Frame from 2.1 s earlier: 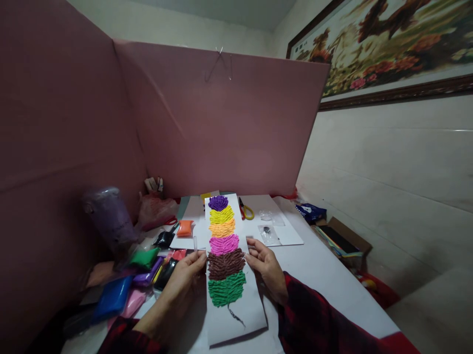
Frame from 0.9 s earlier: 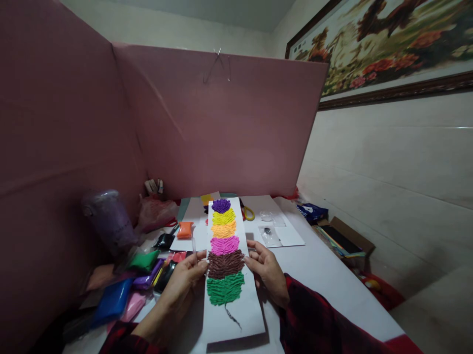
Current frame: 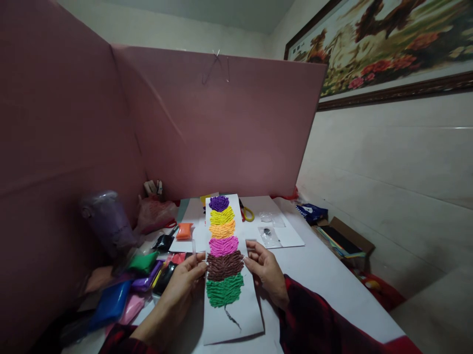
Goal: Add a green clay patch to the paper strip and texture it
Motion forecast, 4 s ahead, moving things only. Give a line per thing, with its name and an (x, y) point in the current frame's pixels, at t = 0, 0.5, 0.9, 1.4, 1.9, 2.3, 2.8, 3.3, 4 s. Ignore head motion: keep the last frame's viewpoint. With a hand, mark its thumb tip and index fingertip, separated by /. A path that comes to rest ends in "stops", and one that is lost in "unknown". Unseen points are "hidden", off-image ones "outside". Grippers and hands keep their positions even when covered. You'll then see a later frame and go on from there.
paper strip with multicolored clay feather: (226, 264) (226, 265) (226, 265) (227, 267) (225, 223) (213, 213) (216, 212) (191, 212) (192, 213)
orange clay packet: (185, 231) (185, 231) (185, 231) (185, 231) (185, 231) (185, 231) (187, 227) (191, 254) (202, 265)
black pen: hidden hidden hidden hidden (190, 253) (171, 233) stops
left hand: (213, 260)/(213, 254) (214, 261)/(213, 254) (214, 261)/(213, 254) (216, 263)/(216, 258) (195, 248)/(200, 253) (187, 234)/(189, 237) (193, 228)/(186, 224) (189, 256)/(191, 244) (204, 266)/(204, 256)
right hand: (240, 256)/(240, 245) (240, 256)/(239, 245) (240, 256)/(240, 245) (240, 255)/(240, 247) (235, 219)/(235, 213) (219, 202)/(220, 203) (222, 201)/(223, 201) (199, 204)/(202, 203) (223, 247)/(219, 246)

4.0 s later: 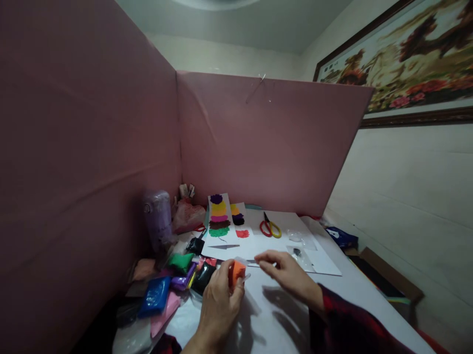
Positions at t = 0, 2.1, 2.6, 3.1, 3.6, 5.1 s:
orange clay packet: (237, 273) (263, 281) (256, 280) (247, 279) (231, 275) (225, 273)
left hand: (240, 274)/(238, 264) (262, 272)/(258, 273) (268, 282)/(258, 274) (252, 269)/(248, 268) (228, 259)/(225, 252) (293, 257)/(292, 249)
right hand: (258, 259)/(253, 257) (265, 294)/(265, 289) (263, 287)/(256, 282) (265, 286)/(259, 286) (269, 282)/(265, 289) (329, 232)/(324, 233)

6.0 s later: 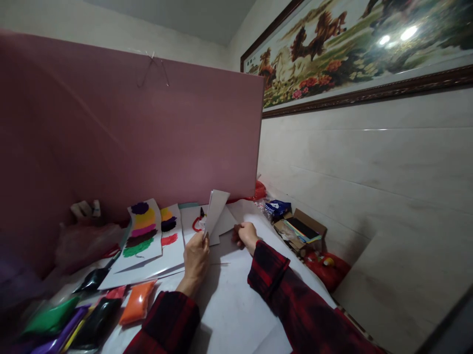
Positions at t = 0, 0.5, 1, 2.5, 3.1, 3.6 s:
large blank white sheet: hidden hidden (226, 221) (226, 219) (227, 222) (220, 238)
right hand: (231, 225)/(231, 228) (230, 223)/(231, 224) (234, 217)/(233, 218) (232, 212)/(230, 211) (224, 221)/(223, 223) (212, 232)/(212, 234)

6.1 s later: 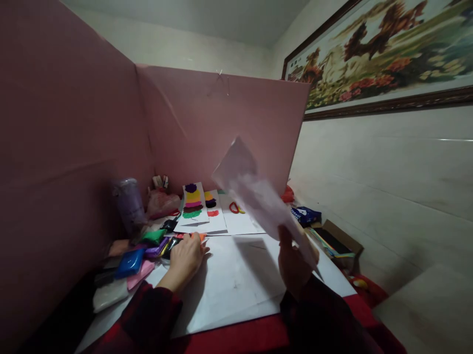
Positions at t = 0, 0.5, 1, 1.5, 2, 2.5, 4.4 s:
orange clay packet: (200, 238) (181, 229) (173, 228) (175, 228) (181, 231) (180, 232) hidden
large blank white sheet: hidden (242, 226) (203, 274) (213, 280) (218, 276) (217, 272) (229, 248)
left hand: (205, 246)/(198, 241) (184, 233)/(180, 223) (176, 231)/(174, 226) (178, 230)/(174, 223) (184, 233)/(180, 226) (183, 233)/(179, 227) (138, 229)/(137, 234)

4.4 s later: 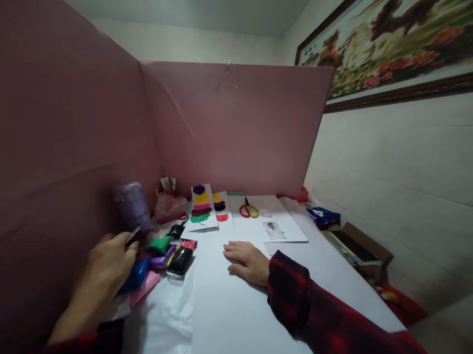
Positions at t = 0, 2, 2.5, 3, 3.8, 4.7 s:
paper strip with multicolored clay feather: (201, 207) (201, 207) (201, 207) (201, 207) (202, 203) (238, 219)
black pen: (184, 222) hidden (184, 199) (244, 238) (247, 234) (264, 225)
right hand: (229, 270)/(221, 256) (241, 241)/(247, 253) (241, 241)/(245, 253) (240, 241)/(237, 240) (243, 236)/(240, 242) (250, 228)/(250, 226)

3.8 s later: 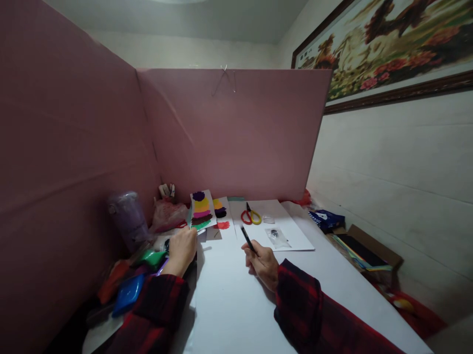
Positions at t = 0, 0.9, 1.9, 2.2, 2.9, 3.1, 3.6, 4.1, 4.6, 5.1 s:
paper strip with multicolored clay feather: (202, 211) (239, 228) (228, 248) (221, 252) (220, 246) (222, 248) (225, 252) stops
black pen: (250, 244) (267, 233) (257, 253) (252, 258) (257, 246) stops
left hand: (198, 237)/(194, 230) (233, 248)/(233, 255) (207, 224)/(215, 232) (206, 226)/(210, 223) (203, 222)/(204, 220) (206, 223)/(207, 221) (210, 226)/(212, 223) stops
right hand: (245, 247)/(243, 253) (253, 238)/(252, 235) (253, 271)/(239, 252) (246, 275)/(235, 259) (241, 257)/(244, 264) (243, 251)/(247, 262) (244, 253)/(257, 262) (243, 253)/(256, 261) (241, 253)/(256, 264) (240, 256)/(256, 264)

